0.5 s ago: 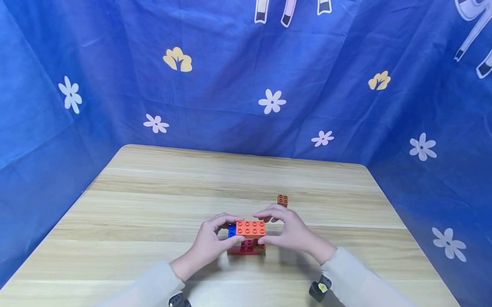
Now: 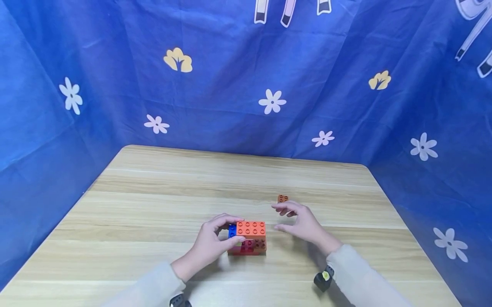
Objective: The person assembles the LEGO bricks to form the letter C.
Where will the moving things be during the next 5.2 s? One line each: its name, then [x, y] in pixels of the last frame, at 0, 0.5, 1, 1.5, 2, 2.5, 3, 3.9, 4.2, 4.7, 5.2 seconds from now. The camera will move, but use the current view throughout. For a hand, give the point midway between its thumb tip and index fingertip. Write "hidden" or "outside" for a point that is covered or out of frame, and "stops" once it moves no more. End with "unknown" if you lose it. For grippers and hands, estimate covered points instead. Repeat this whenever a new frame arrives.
small brown square LEGO brick: [283, 200] [283, 200] [282, 200] [280, 206] [271, 221] [270, 232] stops
right hand: [261, 218] [270, 202] [269, 200] [266, 208] [257, 223] [254, 235] stops

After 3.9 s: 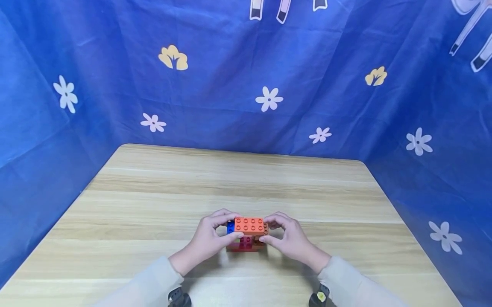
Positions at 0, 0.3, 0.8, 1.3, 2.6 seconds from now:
multicolored LEGO brick assembly: [246, 234] [246, 234] [246, 234] [246, 234] [243, 223]
small brown square LEGO brick: [266, 229] [266, 229] [266, 228] [266, 229] [261, 210]
left hand: [230, 227] [230, 227] [229, 227] [229, 228] [218, 224]
right hand: [248, 232] [248, 232] [248, 232] [249, 232] [247, 211]

